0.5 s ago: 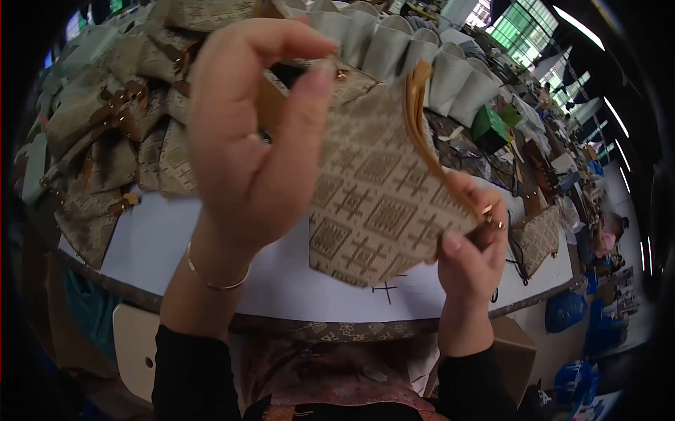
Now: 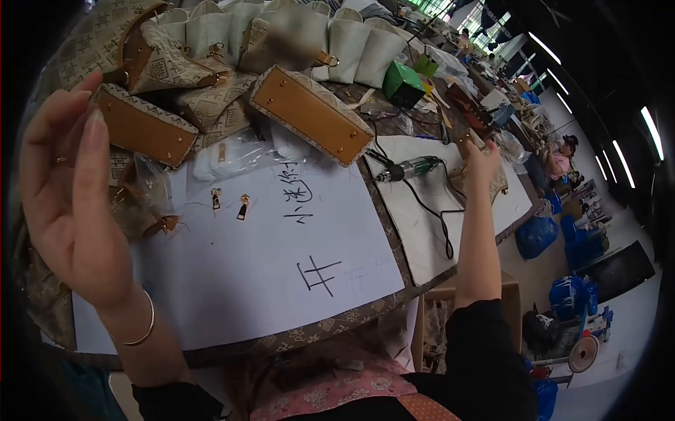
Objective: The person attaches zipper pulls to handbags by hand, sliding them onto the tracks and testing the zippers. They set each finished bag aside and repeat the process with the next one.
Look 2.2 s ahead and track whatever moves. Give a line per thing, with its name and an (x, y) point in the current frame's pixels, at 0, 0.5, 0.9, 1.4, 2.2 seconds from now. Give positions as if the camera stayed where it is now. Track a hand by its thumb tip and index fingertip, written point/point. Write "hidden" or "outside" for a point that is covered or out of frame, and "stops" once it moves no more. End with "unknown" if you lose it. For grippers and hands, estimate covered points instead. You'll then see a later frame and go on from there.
beige patterned handbag with tan trim: (477, 179) (492, 132) (276, 231) (298, 265) (300, 269)
gold and dark zipper pull: (244, 207) (244, 207) hidden hidden (313, 140)
left hand: (76, 133)/(81, 89) (165, 144)/(168, 99) (287, 204)/(273, 126) (253, 215)/(276, 175) (255, 157)/(269, 166)
right hand: (468, 142)/(487, 142) (500, 133)/(507, 125) (295, 288)/(285, 254) (254, 188)/(241, 182) (319, 141)/(304, 125)

